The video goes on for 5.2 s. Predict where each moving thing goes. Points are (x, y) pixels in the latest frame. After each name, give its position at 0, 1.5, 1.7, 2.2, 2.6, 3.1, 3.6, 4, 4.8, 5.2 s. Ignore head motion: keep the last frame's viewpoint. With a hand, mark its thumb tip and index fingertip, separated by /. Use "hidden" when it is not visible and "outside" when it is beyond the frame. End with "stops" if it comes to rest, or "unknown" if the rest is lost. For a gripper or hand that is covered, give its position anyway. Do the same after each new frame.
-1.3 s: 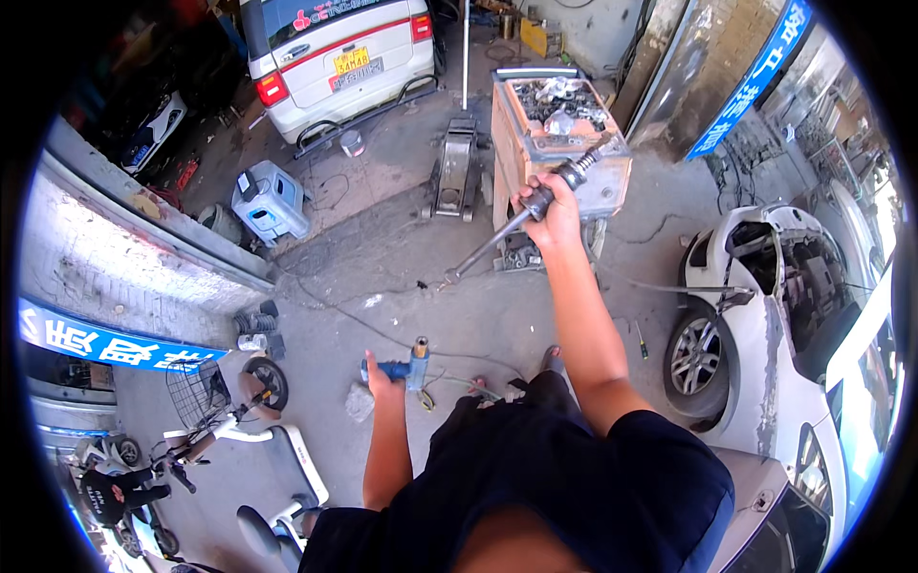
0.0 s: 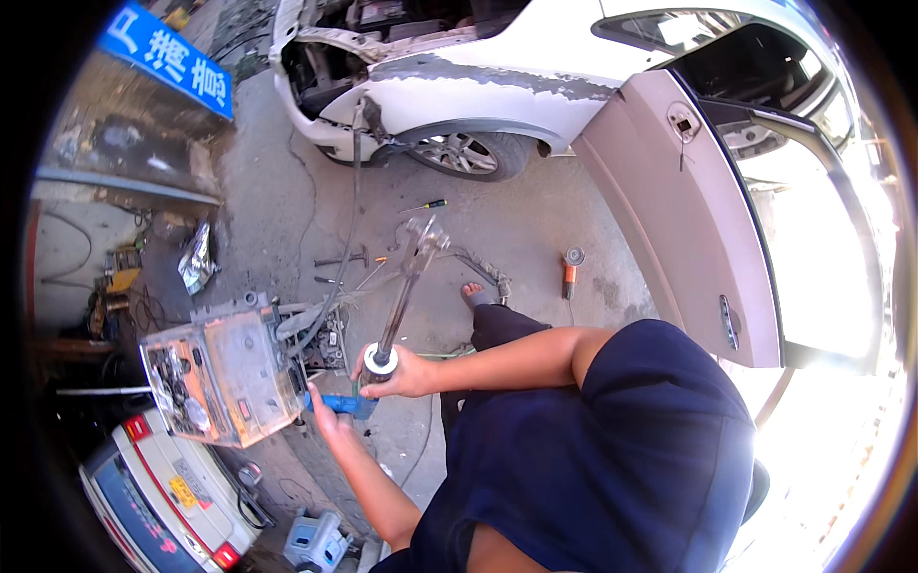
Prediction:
metal slide hammer dent puller: (400, 308) (379, 291) (384, 264) (362, 253) (369, 238) (377, 174) (382, 133) (377, 129) stops
blue spot welding gun: (349, 405) (249, 350) (271, 328) (304, 370) (335, 359) (363, 334) (383, 311) (391, 313) stops
left hand: (307, 385)/(317, 387) (223, 313)/(208, 322) (245, 297)/(238, 304) (272, 346)/(262, 358) (314, 331)/(307, 339) (353, 306)/(352, 317) (373, 291)/(358, 308) (381, 291)/(373, 310) (381, 282)/(382, 301) (384, 289)/(386, 306)
right hand: (366, 396)/(360, 377) (313, 336)/(299, 315) (321, 314)/(310, 290) (322, 310)/(322, 305) (332, 302)/(339, 291) (386, 158)/(372, 181) (390, 117)/(378, 137) (382, 111)/(371, 131) unknown

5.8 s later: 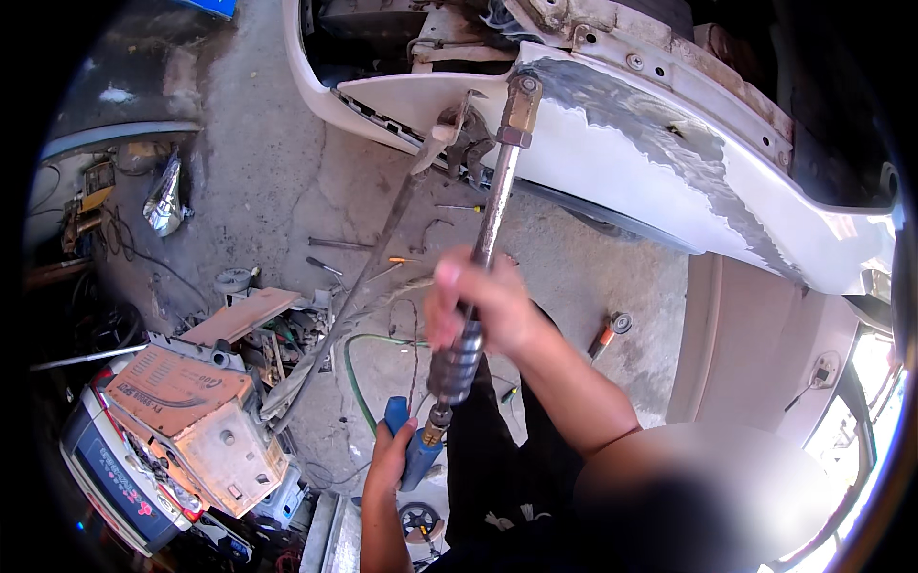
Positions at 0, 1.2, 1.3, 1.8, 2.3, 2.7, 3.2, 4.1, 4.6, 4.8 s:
metal slide hammer dent puller: (485, 251) (489, 259) (488, 255) (485, 253) (476, 258) (490, 290) (505, 384) (486, 276) (481, 257) (487, 261)
blue spot welding gun: (413, 450) (417, 456) (419, 454) (418, 450) (430, 464) (383, 456) (379, 442) (416, 436) (425, 435) (426, 435)
left hand: (408, 421)/(403, 421) (412, 425)/(402, 423) (413, 424)/(402, 422) (409, 424)/(384, 420) (428, 431)/(412, 416) (365, 420)/(370, 425) (354, 402)/(356, 404) (409, 413)/(401, 401) (417, 411)/(411, 400) (417, 411)/(411, 400)
right hand: (445, 265)/(461, 290) (437, 320)/(454, 346) (439, 321)/(454, 346) (512, 231)/(473, 287) (506, 217)/(469, 293) (520, 242)/(501, 318) (615, 323)/(538, 369) (512, 233)/(474, 288) (502, 218)/(470, 276) (508, 219)/(476, 277)

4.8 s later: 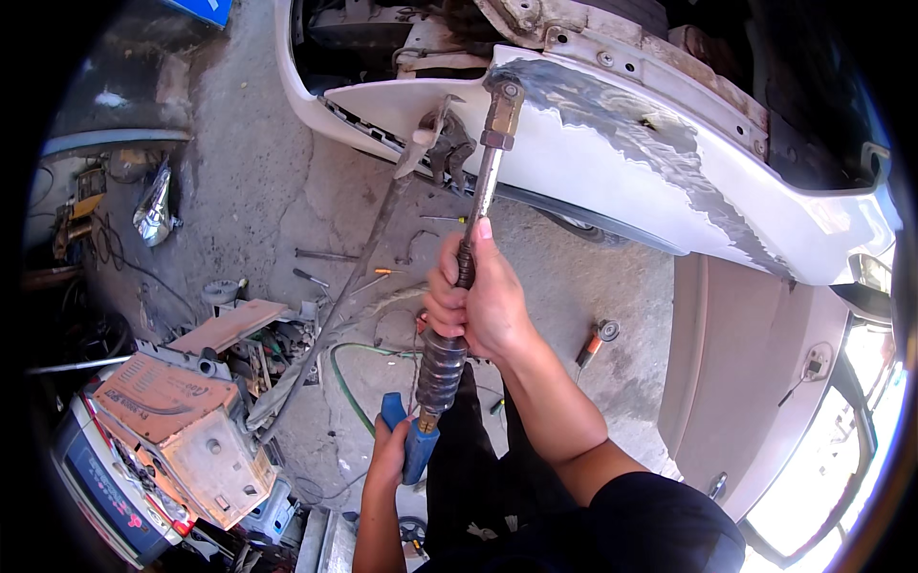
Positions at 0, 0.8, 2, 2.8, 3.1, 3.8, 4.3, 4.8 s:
metal slide hammer dent puller: (468, 258) (470, 260) (439, 347) (477, 264) (479, 261) (481, 275) (491, 263) (500, 256)
blue spot welding gun: (413, 443) (411, 452) (375, 489) (405, 450) (406, 459) (401, 491) (406, 476) (412, 480)
left hand: (404, 418)/(398, 408) (404, 426)/(397, 418) (369, 464)/(344, 454) (400, 424)/(369, 418) (395, 436)/(361, 433) (394, 454)/(355, 453) (405, 448)/(357, 443) (413, 449)/(374, 427)
right hand: (488, 217)/(457, 274) (493, 216)/(462, 277) (408, 377)/(403, 414) (457, 270)/(442, 326) (452, 271)/(445, 327) (426, 337)/(439, 359) (462, 258)/(457, 285) (526, 196)/(514, 265)

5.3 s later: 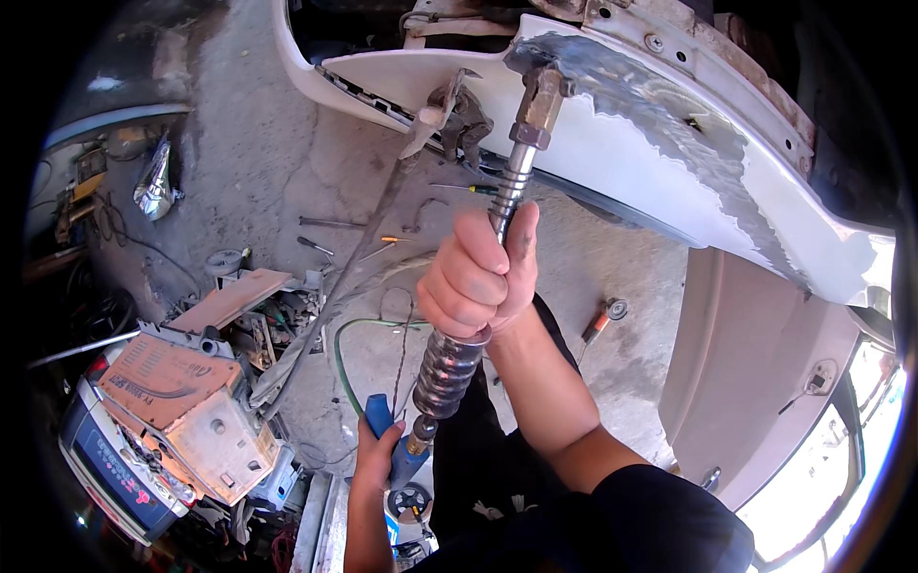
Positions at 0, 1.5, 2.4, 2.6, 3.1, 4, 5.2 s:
metal slide hammer dent puller: (492, 246) (440, 248) (444, 247) (441, 269) (450, 338) (446, 261) (456, 260)
blue spot welding gun: (400, 453) (342, 499) (338, 532) (339, 531) (344, 529) (364, 483) (385, 500)
left hand: (391, 423)/(377, 411) (329, 467)/(305, 454) (318, 509)/(306, 491) (321, 503)/(309, 484) (341, 499)/(318, 483) (359, 459)/(333, 445) (370, 471)/(359, 465)
right hand: (522, 195)/(490, 264) (485, 181)/(455, 263) (469, 184)/(441, 268) (441, 237)/(410, 300) (390, 425)/(387, 450) (392, 340)/(384, 384) (424, 240)/(411, 300)

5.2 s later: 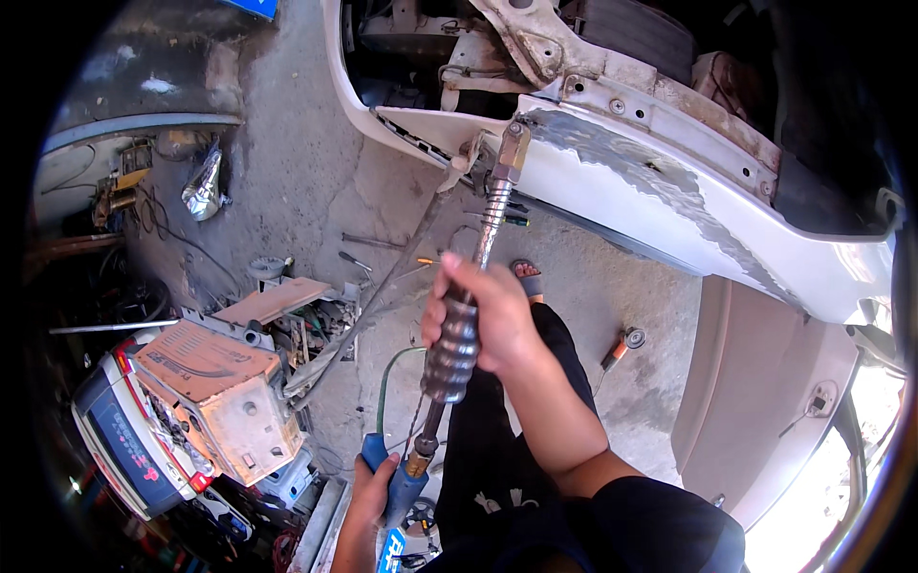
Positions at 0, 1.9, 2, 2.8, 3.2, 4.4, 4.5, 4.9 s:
blue spot welding gun: (397, 484) (416, 450) (416, 450) (410, 462) (411, 463) stops
left hand: (389, 455)/(379, 452) (410, 428)/(384, 415) (409, 428)/(384, 415) (406, 438)/(374, 430) (407, 439)/(377, 429) (409, 431)/(379, 425) (405, 429)/(368, 424) (409, 433)/(379, 425)
right hand: (456, 253)/(443, 296) (489, 269)/(475, 308) (488, 268)/(474, 307) (481, 264)/(468, 308) (479, 264)/(469, 307) (490, 270)/(472, 303) (501, 241)/(478, 298) (496, 256)/(476, 308)

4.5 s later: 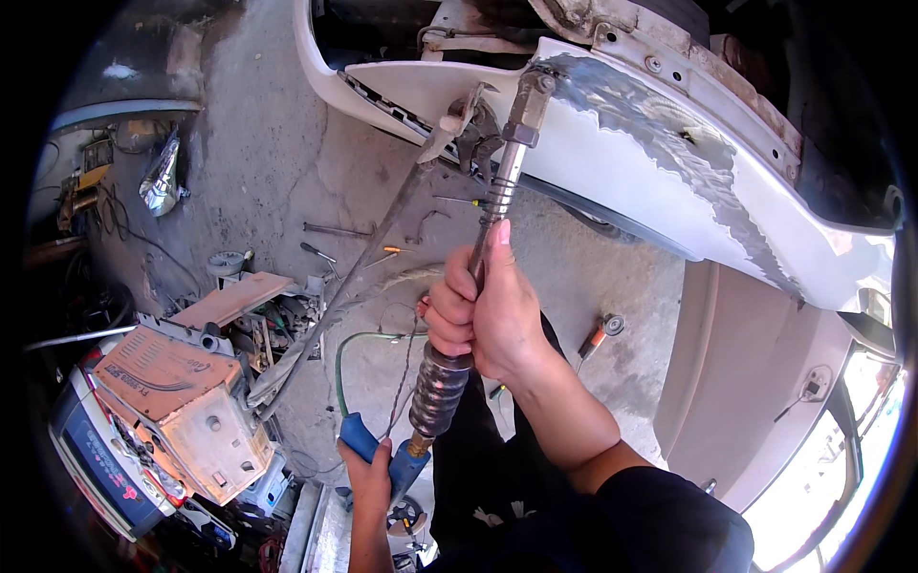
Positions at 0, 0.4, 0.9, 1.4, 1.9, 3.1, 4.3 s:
metal slide hammer dent puller: (480, 258) (490, 264) (523, 275) (514, 263) (525, 259) (529, 274) (521, 273)
blue spot welding gun: (393, 464) (397, 469) (419, 466) (421, 467) (423, 468) (431, 482) (426, 302)
left hand: (383, 440)/(341, 435) (388, 444)/(353, 435) (413, 442)/(377, 432) (413, 442)/(377, 432) (414, 446)/(377, 437) (433, 460)/(413, 445) (409, 286)/(391, 299)
right hand: (503, 219)/(473, 291) (495, 238)/(470, 303) (523, 271)/(502, 309) (508, 259)/(494, 304) (526, 257)/(511, 304) (489, 366)/(481, 384) (492, 317)/(479, 341)

